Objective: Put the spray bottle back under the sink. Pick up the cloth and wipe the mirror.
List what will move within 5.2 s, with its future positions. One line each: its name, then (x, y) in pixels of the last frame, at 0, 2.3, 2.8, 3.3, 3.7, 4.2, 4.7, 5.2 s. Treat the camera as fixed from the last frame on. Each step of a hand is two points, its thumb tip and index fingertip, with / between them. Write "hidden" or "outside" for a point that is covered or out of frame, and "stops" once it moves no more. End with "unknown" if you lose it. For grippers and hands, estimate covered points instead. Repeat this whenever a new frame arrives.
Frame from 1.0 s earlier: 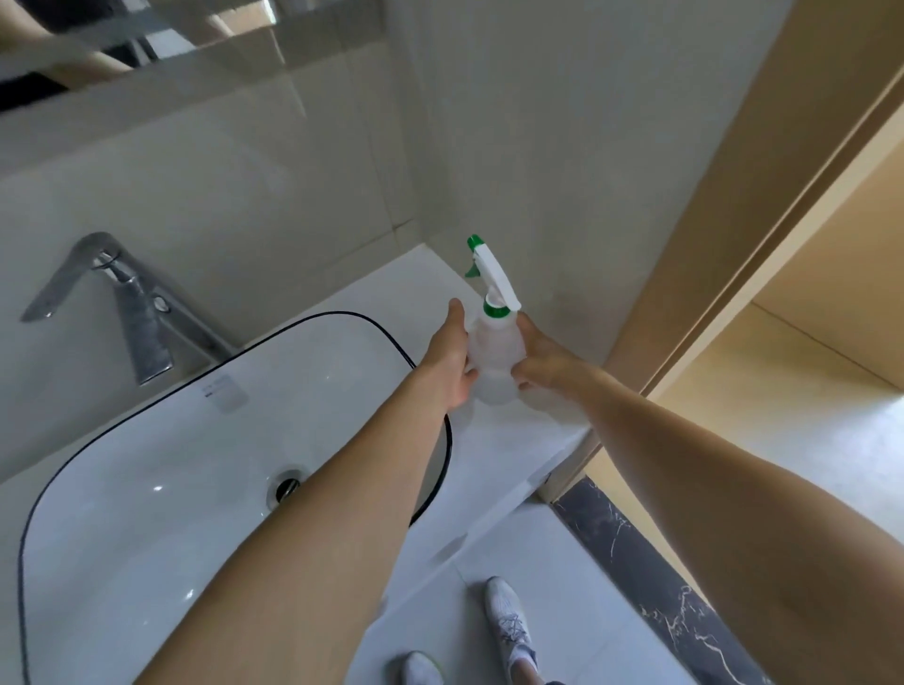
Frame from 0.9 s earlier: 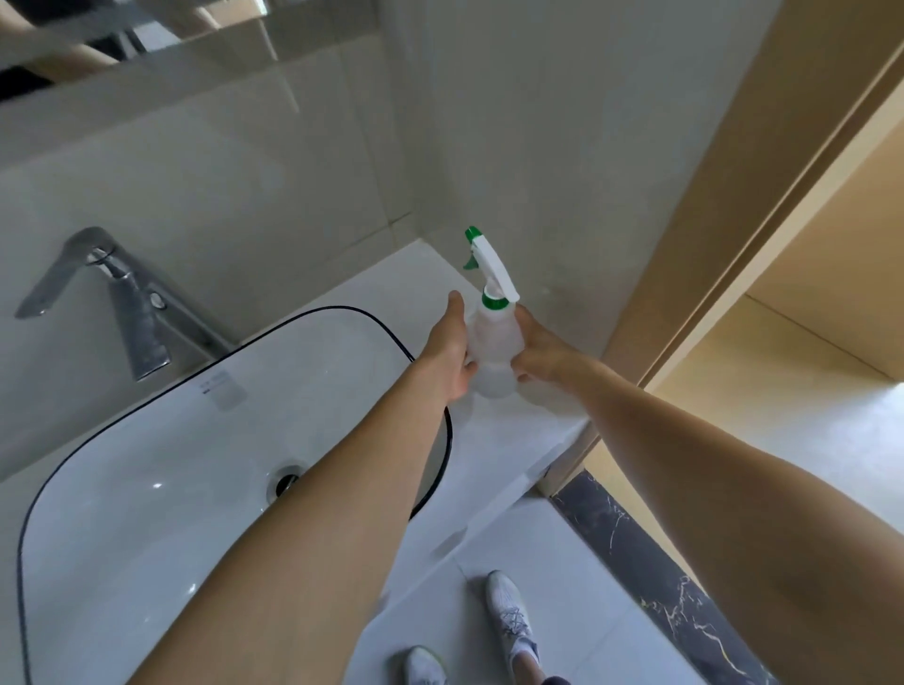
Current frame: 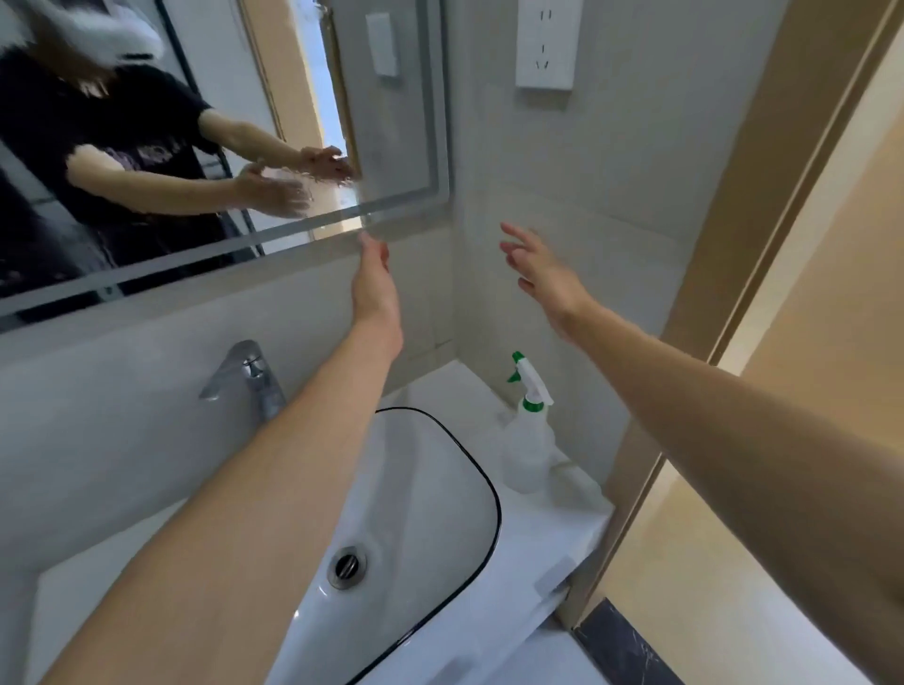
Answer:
left hand: (363, 235)/(383, 242) outside outside outside outside outside unknown
right hand: (516, 257)/(502, 232) (383, 672)/(380, 653) (376, 646)/(379, 647) outside outside outside unknown

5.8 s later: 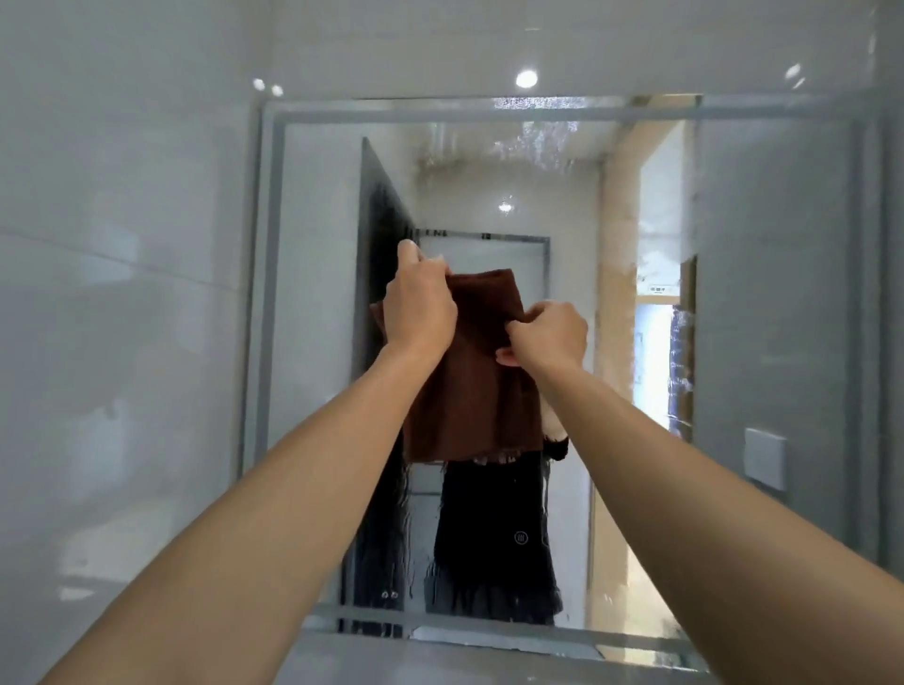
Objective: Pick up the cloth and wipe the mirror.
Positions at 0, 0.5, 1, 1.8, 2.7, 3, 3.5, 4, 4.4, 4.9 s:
brown cloth: (470, 367) (466, 346) (468, 344) (457, 308) (485, 253) (591, 214) (462, 198) (501, 175) (365, 180) (380, 192)
left hand: (430, 286)/(441, 283) (458, 321)/(464, 302) (434, 300)/(455, 279) (384, 270)/(387, 268) (416, 259)/(408, 241) (468, 231)/(460, 203) (404, 224)/(396, 198) (395, 205)/(393, 178) (283, 202)/(274, 160) (262, 235)/(266, 207)
right hand: (520, 334)/(511, 336) (497, 330)/(495, 305) (454, 321)/(483, 278) (419, 290)/(444, 241) (447, 237)/(483, 184) (550, 185)/(594, 139) (408, 185)/(430, 129) (453, 149)/(487, 99) (307, 168)/(322, 113) (327, 181)/(342, 130)

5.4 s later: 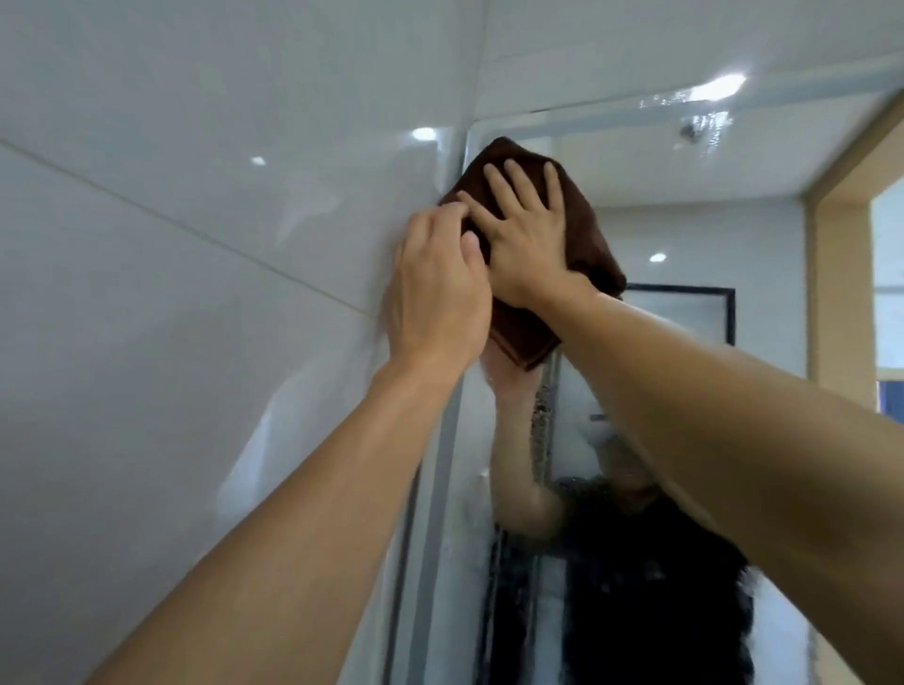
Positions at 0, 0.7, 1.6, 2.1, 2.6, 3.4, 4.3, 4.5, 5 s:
brown cloth: (530, 251) outside outside outside outside outside outside outside outside
left hand: (459, 230)/(461, 205) outside outside outside outside/(889, 187) outside outside outside outside
right hand: (463, 242)/(467, 198) outside outside outside (814, 298)/(839, 211) outside outside outside outside

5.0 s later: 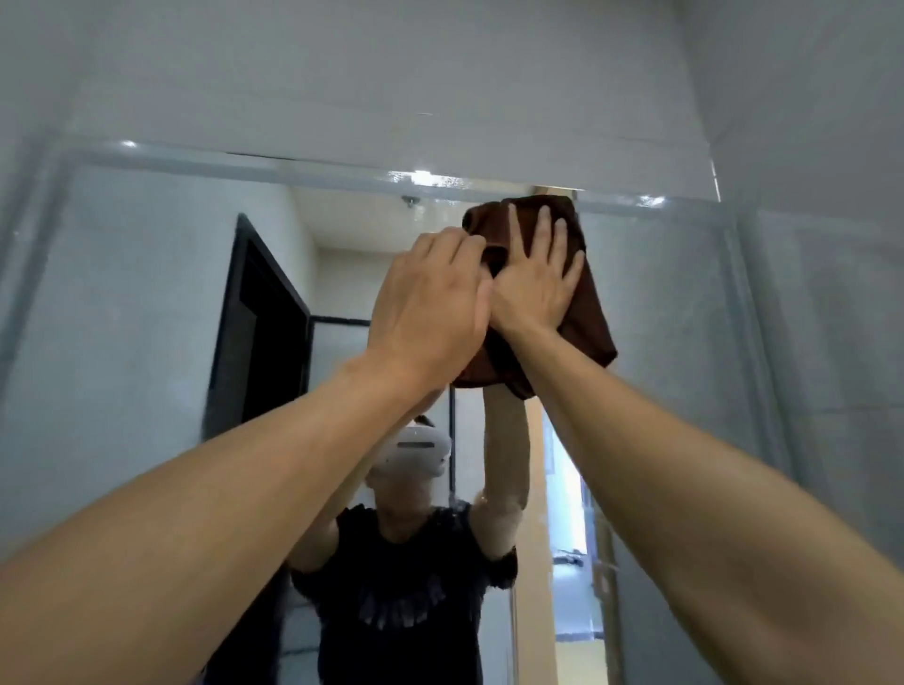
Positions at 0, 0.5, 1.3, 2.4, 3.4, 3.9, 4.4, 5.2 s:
brown cloth: (534, 294) (368, 277) (51, 339) outside outside outside outside outside
left hand: (481, 277)/(476, 255) (363, 256)/(353, 228) (114, 318)/(75, 286) (63, 474)/(37, 404) (30, 638)/outside outside/(341, 629) outside outside
right hand: (485, 255)/(516, 206) (389, 215)/(402, 184) (356, 249)/(347, 200) (246, 325)/(245, 268) (349, 537)/(349, 466) (276, 601)/(274, 516) (126, 667)/(124, 567) outside/(245, 622)

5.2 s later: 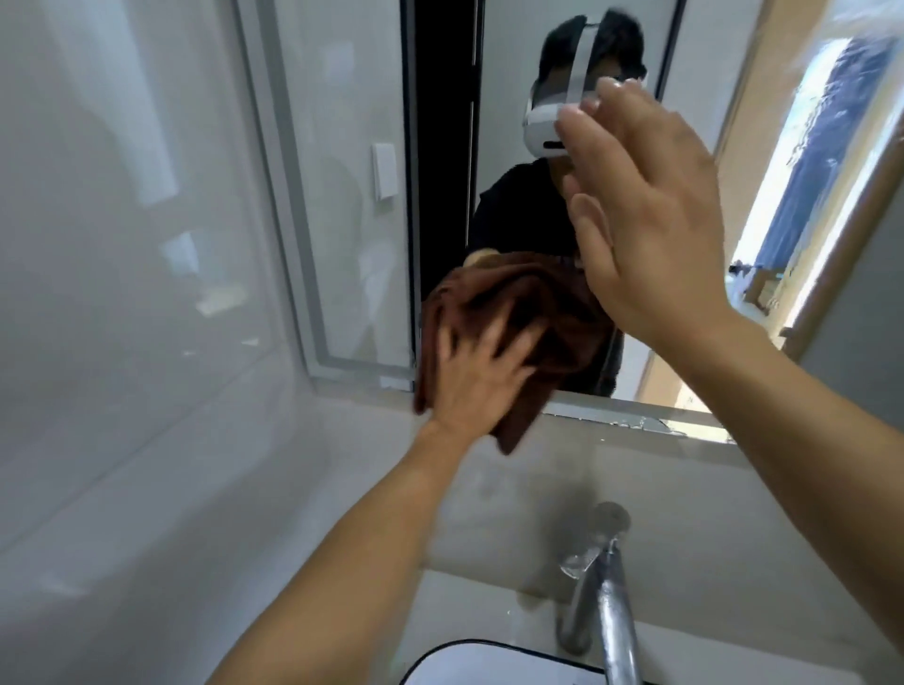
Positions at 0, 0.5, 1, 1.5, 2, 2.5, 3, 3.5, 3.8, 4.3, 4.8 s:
brown cloth: (508, 343) (386, 362) (709, 399) (748, 87) (757, 417) outside (804, 425) outside outside (846, 420) outside
left hand: (532, 352)/(536, 310) (426, 364)/(395, 329) (739, 428)/(776, 382) (825, 114)/outside (765, 444)/(838, 414) outside (814, 460)/(890, 422) outside outside (849, 467)/outside outside
right hand: (589, 190)/(579, 109) (558, 228)/(545, 151) (868, 214)/(891, 103) outside outside outside outside outside outside outside outside

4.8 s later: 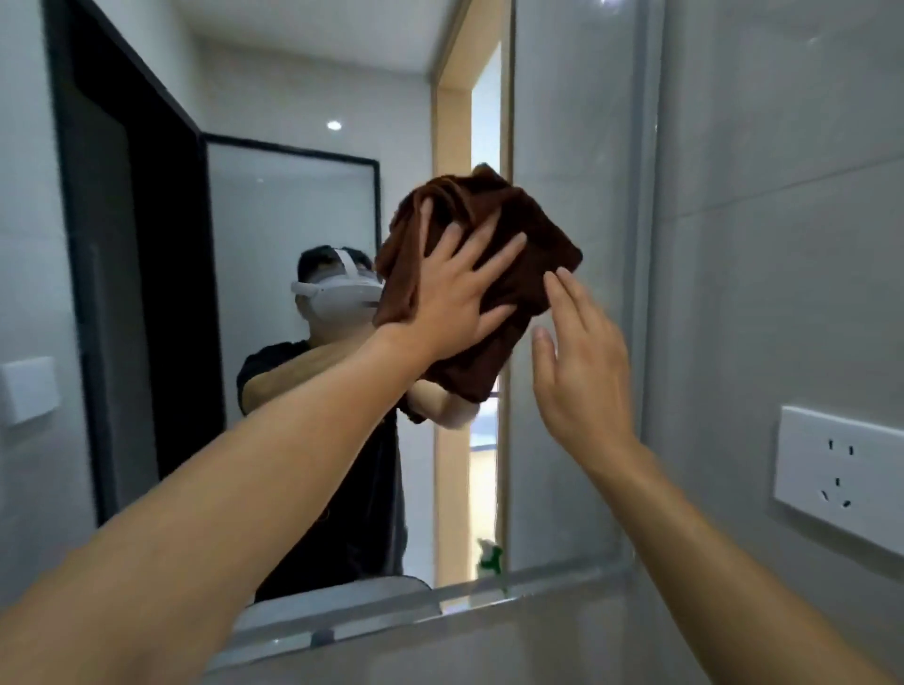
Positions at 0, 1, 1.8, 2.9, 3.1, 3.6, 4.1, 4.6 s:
brown cloth: (475, 277) (527, 512) (541, 201) (590, 510) (590, 442) (594, 472) (504, 548) (496, 296)
left hand: (511, 297)/(517, 229) (550, 542)/(580, 490) (518, 111)/(531, 84) (510, 492)/(513, 454) (500, 441)/(506, 395) (515, 448)/(522, 395) (443, 473)/(454, 418) (389, 304)/(391, 240)
right hand: (544, 324)/(555, 270) (591, 406)/(606, 366) (533, 172)/(564, 122) (552, 493)/(586, 458) (549, 418)/(582, 385) (561, 455)/(598, 423) (465, 510)/(510, 488) (438, 254)/(482, 215)

